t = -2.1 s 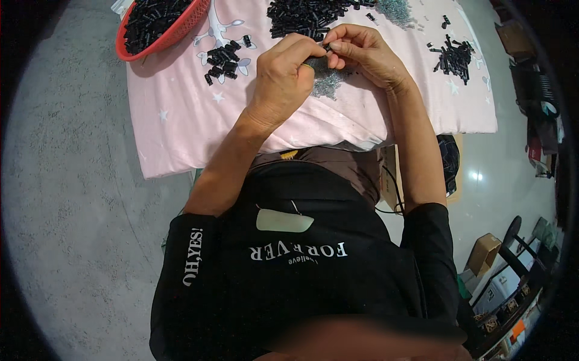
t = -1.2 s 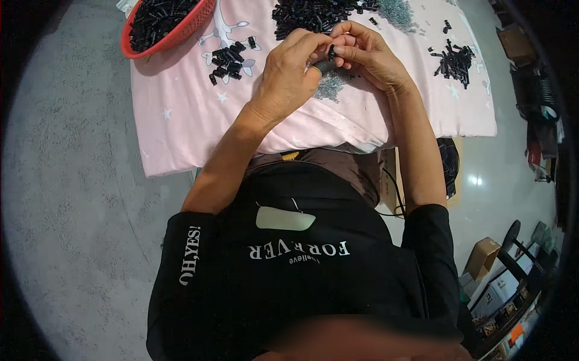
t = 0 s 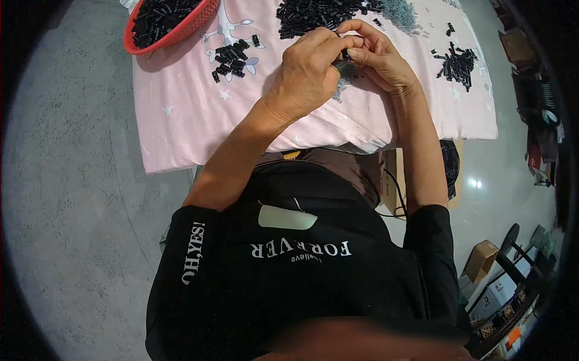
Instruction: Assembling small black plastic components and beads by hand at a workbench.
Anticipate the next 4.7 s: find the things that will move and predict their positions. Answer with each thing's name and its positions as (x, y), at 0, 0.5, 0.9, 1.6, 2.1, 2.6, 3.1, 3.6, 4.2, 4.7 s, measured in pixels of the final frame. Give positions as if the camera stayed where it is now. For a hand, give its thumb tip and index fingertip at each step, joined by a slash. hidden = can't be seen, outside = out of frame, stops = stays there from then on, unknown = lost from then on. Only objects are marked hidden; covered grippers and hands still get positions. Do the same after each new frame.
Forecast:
small black plastic component: hidden hidden hidden (340, 30) (351, 22) (349, 24) (362, 19) (357, 19) (350, 24) (338, 39)
left hand: (328, 63)/(355, 47) (294, 46)/(305, 29) (249, 48)/(255, 34) (301, 47)/(312, 41) (298, 64)/(308, 58) (304, 46)/(316, 38) (298, 50)/(310, 44) (295, 67)/(306, 61) (292, 62)/(303, 54) (308, 54)/(319, 41)
right hand: (349, 53)/(336, 30) (346, 42)/(334, 25) (346, 32)/(343, 28) (345, 30)/(340, 28) (356, 24)/(350, 20) (355, 27)/(348, 21) (368, 17)/(364, 16) (366, 19)/(367, 17) (353, 25)/(347, 24) (347, 35)/(337, 31)

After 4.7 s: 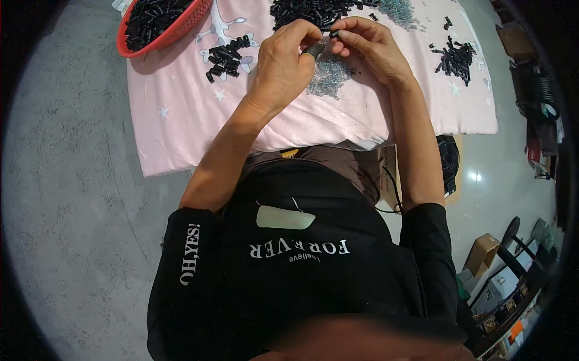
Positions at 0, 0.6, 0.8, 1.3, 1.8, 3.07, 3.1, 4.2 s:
small black plastic component: (334, 34) (330, 41) (331, 43) (336, 35) (334, 33) (345, 20) (345, 20) (359, 10)
left hand: (303, 51)/(315, 37) (310, 50)/(321, 39) (311, 51)/(322, 39) (292, 47)/(308, 39) (292, 51)/(304, 38) (293, 24)/(306, 14) (292, 26)/(305, 15) (327, 11)/(336, 11)
right hand: (343, 31)/(332, 27) (338, 38)/(327, 37) (337, 39)/(326, 40) (345, 31)/(334, 31) (343, 31)/(334, 28) (354, 22)/(347, 17) (354, 22)/(348, 16) (367, 11)/(366, 8)

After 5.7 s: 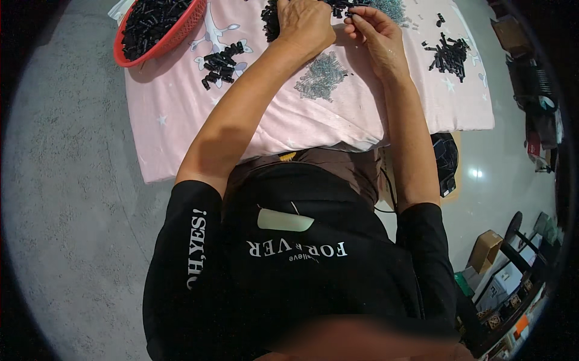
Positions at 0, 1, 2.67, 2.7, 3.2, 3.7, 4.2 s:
small black plastic component: (349, 14) (344, 18) (331, 28) (331, 28) (332, 28) (328, 33) (327, 36)
left hand: (331, 21)/(323, 19) (283, 43)/(301, 32) (280, 66)/(289, 56) (279, 66)/(288, 56) (268, 68)/(278, 58) (265, 63)/(277, 51) (270, 64)/(281, 53)
right hand: (355, 16)/(349, 11) (351, 19)/(345, 14) (340, 28)/(332, 23) (340, 28)/(332, 23) (340, 28)/(332, 24) (338, 33)/(331, 28) (335, 35)/(329, 32)

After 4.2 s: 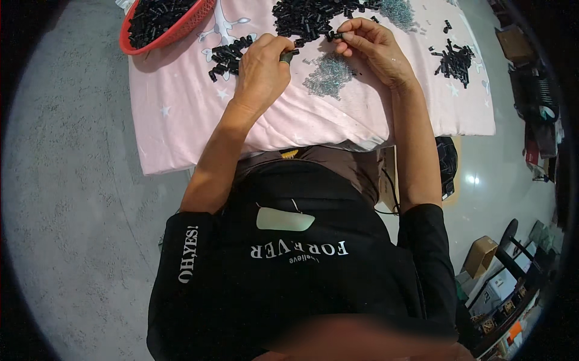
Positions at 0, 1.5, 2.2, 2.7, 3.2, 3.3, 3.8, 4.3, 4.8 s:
left hand: (279, 59)/(291, 49) (283, 72)/(296, 62) (284, 75)/(300, 63) (288, 75)/(301, 64) (291, 71)/(305, 60) (291, 71)/(308, 59) (291, 78)/(303, 69) (284, 76)/(300, 63) (289, 73)/(300, 62)

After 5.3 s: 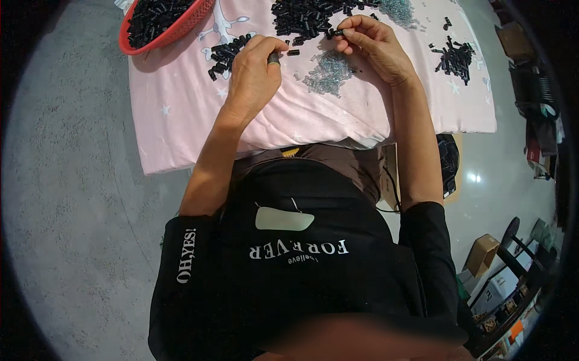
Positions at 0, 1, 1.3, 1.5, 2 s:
left hand: (274, 57)/(284, 49) (276, 50)/(288, 40) (279, 45)/(291, 35) (281, 45)/(291, 37) (305, 50)/(310, 38)

